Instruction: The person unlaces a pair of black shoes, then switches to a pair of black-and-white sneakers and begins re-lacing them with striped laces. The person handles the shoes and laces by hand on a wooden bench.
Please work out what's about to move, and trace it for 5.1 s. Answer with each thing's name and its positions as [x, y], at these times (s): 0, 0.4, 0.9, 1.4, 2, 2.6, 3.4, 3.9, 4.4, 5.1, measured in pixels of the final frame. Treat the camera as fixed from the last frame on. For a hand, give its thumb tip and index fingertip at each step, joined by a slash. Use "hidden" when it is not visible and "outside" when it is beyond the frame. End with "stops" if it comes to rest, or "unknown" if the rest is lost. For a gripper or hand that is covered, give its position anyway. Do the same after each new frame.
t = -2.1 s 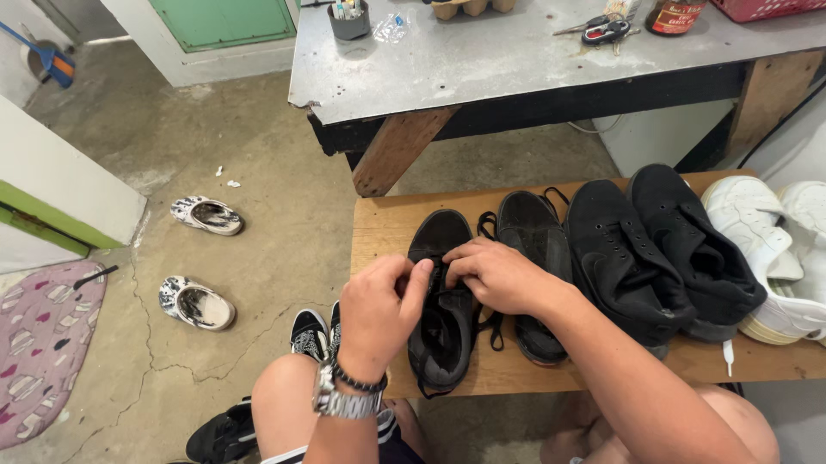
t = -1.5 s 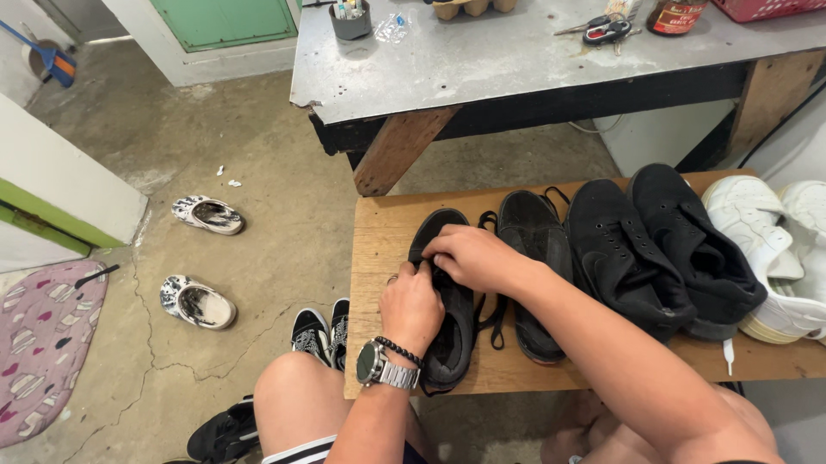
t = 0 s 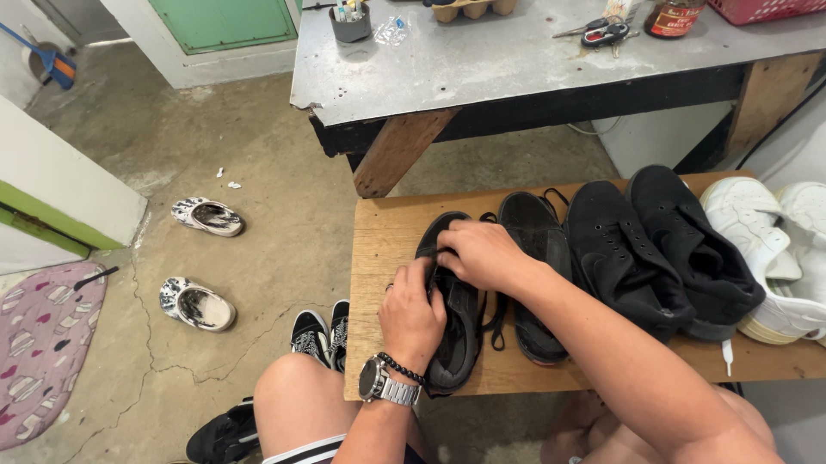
black shoelace: [432, 254] [441, 249] [450, 228] [448, 242] [452, 247] [443, 277] [453, 268] [447, 275] [445, 269] [459, 259]
left hand: [435, 287]/[427, 260] [430, 286]/[428, 262] [434, 310]/[429, 262] [452, 263]/[443, 259] [439, 284]/[442, 247] [429, 294]/[438, 281] [459, 287]/[455, 282] [460, 314]/[446, 313] [458, 304]/[440, 304] [434, 277]/[447, 255]
right hand: [441, 259]/[444, 249] [448, 242]/[440, 248] [471, 198]/[467, 204] [456, 206]/[449, 229] [466, 191]/[454, 196] [481, 246]/[452, 220] [476, 264]/[466, 257] [464, 269]/[469, 264] [466, 254]/[469, 252] [483, 266]/[483, 256]

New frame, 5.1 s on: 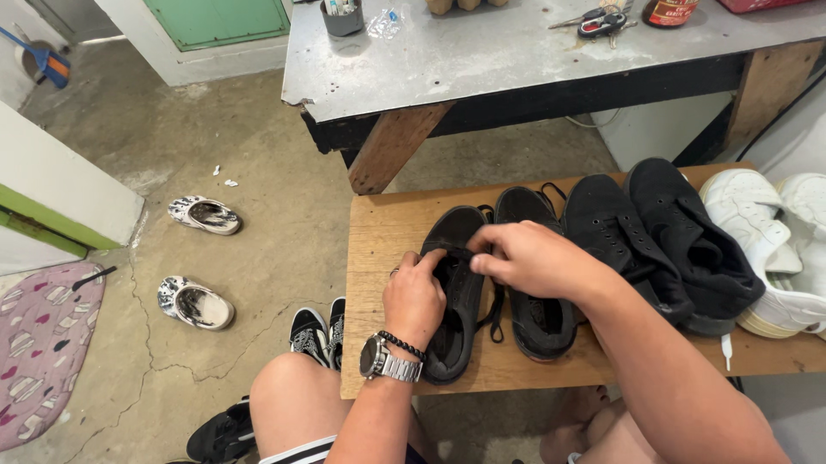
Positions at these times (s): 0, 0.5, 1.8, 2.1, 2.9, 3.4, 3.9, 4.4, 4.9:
black shoelace: [456, 258] [460, 260] [456, 251] [467, 246] [480, 247] [451, 295] [446, 265] stops
left hand: [430, 276]/[443, 253] [429, 277]/[441, 254] [457, 266]/[459, 243] [488, 282]/[457, 225] [472, 248]/[452, 234] [469, 374]/[469, 361] [435, 292]/[436, 262] [437, 281]/[439, 254] [429, 281]/[430, 257]
right hand: [479, 265]/[479, 255] [481, 259]/[477, 268] [474, 238]/[467, 240] [482, 236]/[471, 237] [502, 211]/[491, 210] [479, 235]/[467, 223] [460, 254]/[450, 244] [459, 249]/[460, 248] [451, 250]/[453, 246]

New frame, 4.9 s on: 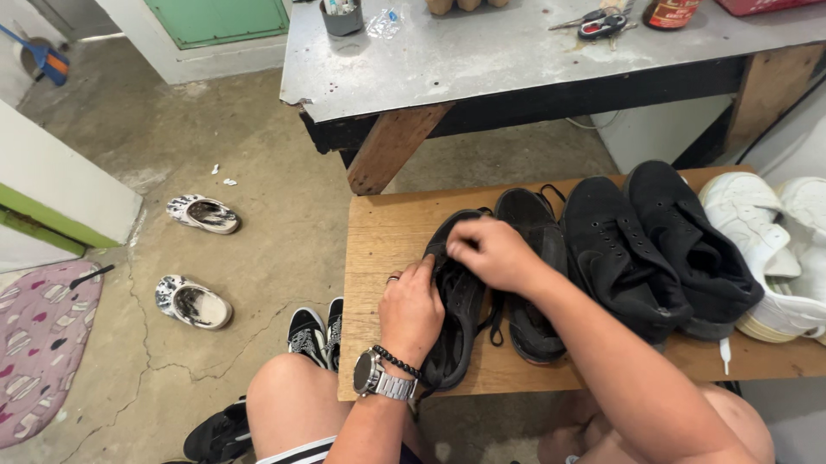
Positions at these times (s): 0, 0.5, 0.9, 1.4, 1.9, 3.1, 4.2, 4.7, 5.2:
black shoelace: [443, 260] [445, 256] [469, 223] [436, 210] [447, 292] [465, 236] [444, 233] [452, 225] [456, 307]
left hand: [430, 281]/[430, 257] [429, 282]/[428, 259] [454, 254]/[438, 230] [422, 182]/[453, 183] [447, 323]/[458, 301] [465, 242]/[464, 236] [439, 204]/[459, 207] [420, 227]/[439, 218] [484, 304]/[498, 285]
right hand: [451, 250]/[453, 246] [455, 239]/[453, 237] [496, 204]/[485, 211] [464, 237]/[452, 238] [481, 218]/[457, 186] [473, 223]/[466, 225] [468, 257]/[463, 259] [514, 236]/[495, 231] [458, 263]/[443, 247]

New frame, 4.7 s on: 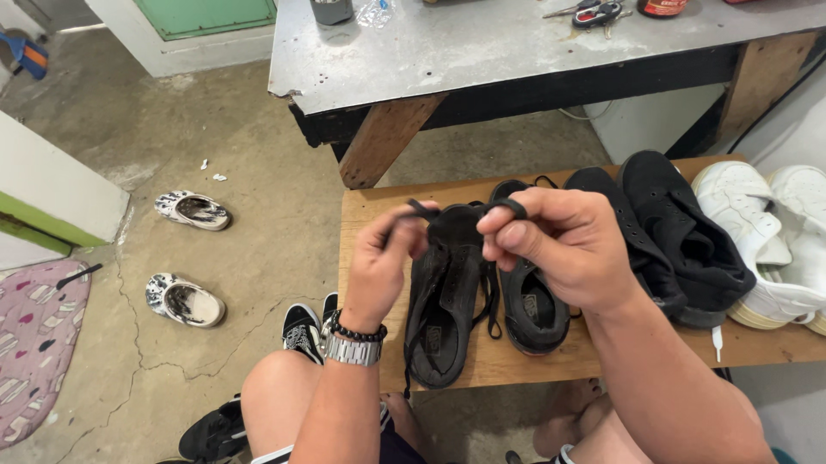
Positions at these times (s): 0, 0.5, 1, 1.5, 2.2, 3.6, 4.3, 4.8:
black low-top canvas sneaker: [443, 298] [443, 298] [446, 300] [429, 314] stops
black shoelace: [445, 219] [449, 302] [460, 193] [449, 214] [501, 209] [464, 188] [458, 170] [482, 185]
left hand: [412, 221]/[432, 212] [477, 299]/[491, 280] [435, 257]/[428, 218] [443, 192]/[454, 173] [444, 240]/[445, 241] [429, 260]/[434, 245] [485, 273]/[478, 273] [495, 254]/[491, 210]
right hand: [507, 230]/[488, 224] [451, 257]/[437, 241] [488, 197]/[481, 198] [510, 197]/[489, 170] [521, 190]/[499, 193] [559, 71]/[520, 121] unknown

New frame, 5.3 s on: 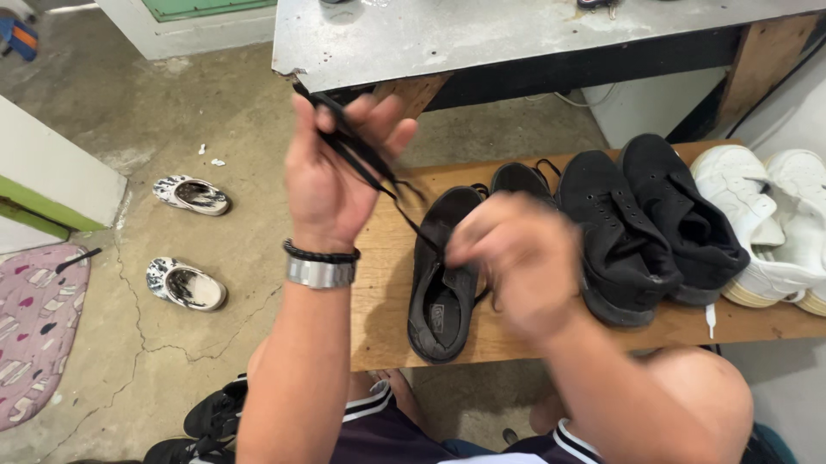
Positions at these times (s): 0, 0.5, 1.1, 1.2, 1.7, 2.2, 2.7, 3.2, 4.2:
black shoelace: [364, 157] [340, 212] [443, 236] [445, 241] [425, 259] [429, 258] [449, 257] [451, 263] [436, 250]
black shoelace: [497, 272] [497, 272] [497, 272] [497, 272] [497, 272] [497, 272] [497, 272] [497, 272] [489, 229]
left hand: [292, 98]/[327, 133] [314, 104]/[336, 72] [457, 194]/[474, 160] [459, 205]/[470, 176] [443, 205]/[436, 196] [431, 282]/[411, 249] [450, 308]/[447, 290] [472, 345]/[439, 314] [491, 276]/[487, 262]
right hand: [498, 233]/[486, 255] [402, 321]/[396, 300] [431, 303]/[429, 268] [428, 313]/[437, 267] [439, 342]/[447, 303] [462, 222]/[426, 209] [462, 224]/[456, 221] [457, 229]/[450, 215] [530, 197]/[527, 186]

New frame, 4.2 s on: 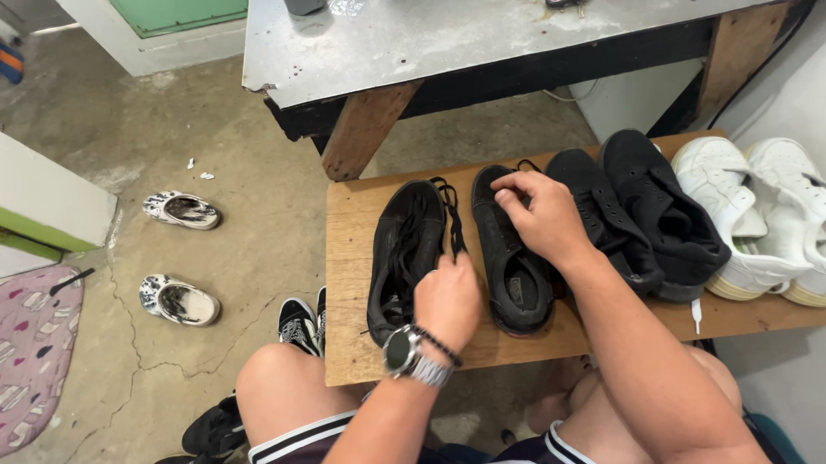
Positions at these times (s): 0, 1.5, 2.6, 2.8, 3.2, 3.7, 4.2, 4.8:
black shoelace: [454, 229] [473, 236] [536, 222] [539, 238] [512, 259] [507, 238] [505, 272] [518, 265]
left hand: [465, 276]/[461, 262] [488, 269]/[487, 259] [556, 297]/[568, 269] [552, 328]/[562, 296] [532, 334]/[525, 314] [528, 282]/[502, 238] [551, 314]/[545, 286] [484, 283]/[484, 277]
right hand: [498, 195]/[495, 184] [456, 200]/[448, 188] [574, 96]/[572, 83] [553, 131]/[545, 121] [499, 186]/[494, 181] [513, 218]/[512, 202] [526, 240]/[514, 229] [542, 290]/[536, 265]

